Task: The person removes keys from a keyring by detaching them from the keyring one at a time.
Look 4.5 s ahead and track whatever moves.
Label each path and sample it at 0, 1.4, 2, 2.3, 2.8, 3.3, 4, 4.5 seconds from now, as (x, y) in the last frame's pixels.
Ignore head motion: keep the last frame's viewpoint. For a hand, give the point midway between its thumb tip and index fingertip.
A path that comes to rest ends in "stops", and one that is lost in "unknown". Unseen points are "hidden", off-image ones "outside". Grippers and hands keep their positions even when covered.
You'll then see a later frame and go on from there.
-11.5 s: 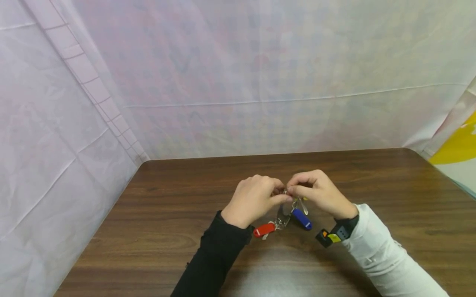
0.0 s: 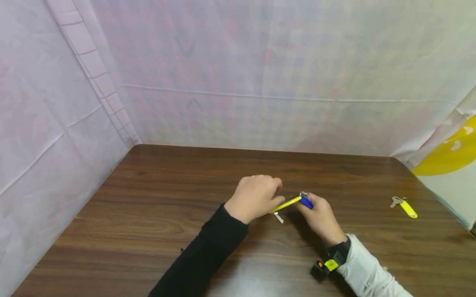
large metal keyring with yellow handle and tagged keys: (278, 207) (272, 220) (271, 219) (271, 220) (271, 217) (274, 220) (273, 217) (276, 232)
left hand: (280, 194) (290, 194) (285, 188) (286, 196) (283, 184) (292, 192) (286, 194) (282, 210)
right hand: (295, 205) (291, 203) (296, 205) (297, 208) (286, 206) (295, 196) (300, 196) (298, 200)

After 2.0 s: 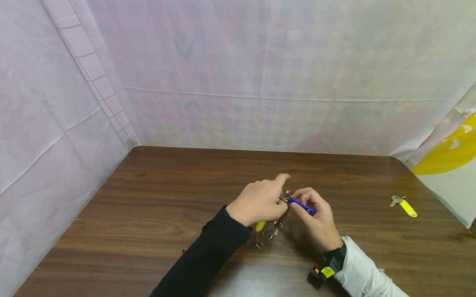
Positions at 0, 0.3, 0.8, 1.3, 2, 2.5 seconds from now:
large metal keyring with yellow handle and tagged keys: (271, 219) (270, 220) (270, 217) (273, 220) (272, 218) (276, 233)
left hand: (284, 188) (285, 196) (282, 184) (291, 192) (285, 194) (282, 210)
right hand: (295, 205) (297, 208) (286, 206) (294, 196) (299, 196) (297, 200)

